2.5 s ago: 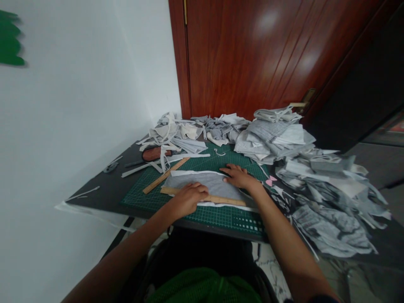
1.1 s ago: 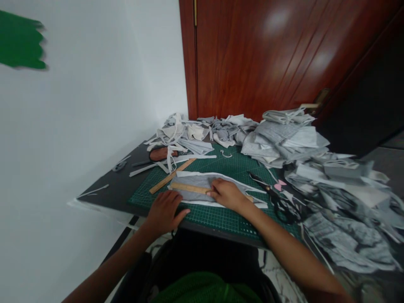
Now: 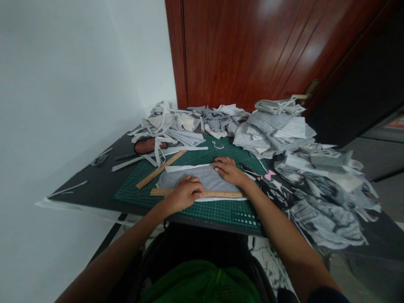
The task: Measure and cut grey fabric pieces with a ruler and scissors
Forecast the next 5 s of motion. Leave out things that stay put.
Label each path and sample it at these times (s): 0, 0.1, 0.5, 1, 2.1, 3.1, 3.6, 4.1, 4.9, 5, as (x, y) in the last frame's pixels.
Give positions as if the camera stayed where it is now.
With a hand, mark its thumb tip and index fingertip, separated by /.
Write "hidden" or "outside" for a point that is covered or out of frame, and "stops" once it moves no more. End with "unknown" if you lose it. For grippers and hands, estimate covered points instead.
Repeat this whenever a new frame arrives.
wooden ruler: (197, 194) (195, 196) (198, 202) (201, 201) (191, 197) (197, 194) (198, 197) (197, 199) (205, 203) (205, 203)
grey fabric piece with white edges: (205, 180) (204, 181) (206, 186) (208, 185) (202, 185) (206, 182) (207, 183) (207, 184) (213, 187) (213, 187)
left hand: (202, 194)/(203, 196) (200, 196)/(202, 198) (200, 201)/(204, 204) (201, 201)/(208, 201) (156, 199)/(156, 196) (199, 207)/(204, 194) (200, 198)/(204, 198) (202, 201)/(204, 200) (207, 204)/(212, 207) (206, 205)/(213, 206)
right hand: (216, 169)/(209, 166) (216, 170)/(210, 165) (218, 173)/(217, 165) (218, 169)/(217, 168) (210, 200)/(214, 198) (208, 192)/(214, 196) (226, 185)/(224, 182) (229, 186)/(226, 182) (219, 217)/(214, 206) (217, 220)/(212, 209)

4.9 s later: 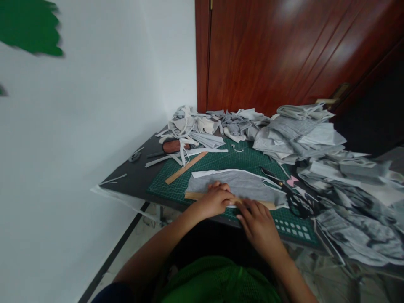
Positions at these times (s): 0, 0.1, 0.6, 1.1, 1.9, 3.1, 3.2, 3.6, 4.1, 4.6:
left hand: (229, 201)/(234, 204) (228, 202)/(235, 203) (227, 198)/(232, 201) (228, 201)/(235, 200) (228, 206)/(233, 201) (229, 203)/(231, 202) (229, 203)/(230, 203) (230, 206)/(231, 205) (230, 208)/(232, 206) (214, 188)/(218, 180)
right hand: (241, 214)/(236, 203) (239, 217)/(234, 206) (232, 222)/(233, 205) (229, 225)/(235, 211) (229, 227)/(236, 211) (231, 230)/(238, 212) (232, 231)/(238, 213) (230, 233)/(239, 216) (229, 233)/(239, 216) (235, 211)/(233, 209)

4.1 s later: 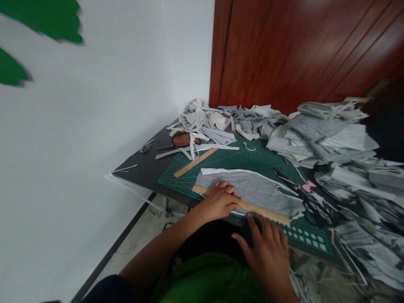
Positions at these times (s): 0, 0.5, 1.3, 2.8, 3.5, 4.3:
left hand: (239, 207)/(241, 206) (223, 186)/(227, 177) (192, 165)/(188, 167) (182, 178)/(176, 179) stops
right hand: (237, 233)/(249, 216) (245, 211)/(242, 208) (243, 210)/(241, 204) (241, 215)/(240, 207) stops

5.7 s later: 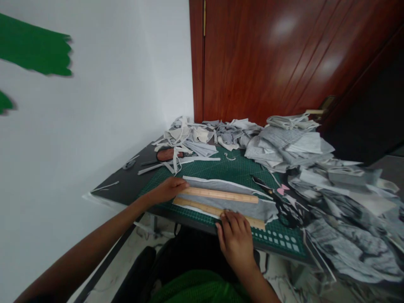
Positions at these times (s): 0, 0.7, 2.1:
wooden ruler: (218, 194) (220, 193) (222, 179)
left hand: (190, 185)/(180, 192) (217, 197)/(222, 187) (217, 179)/(224, 167)

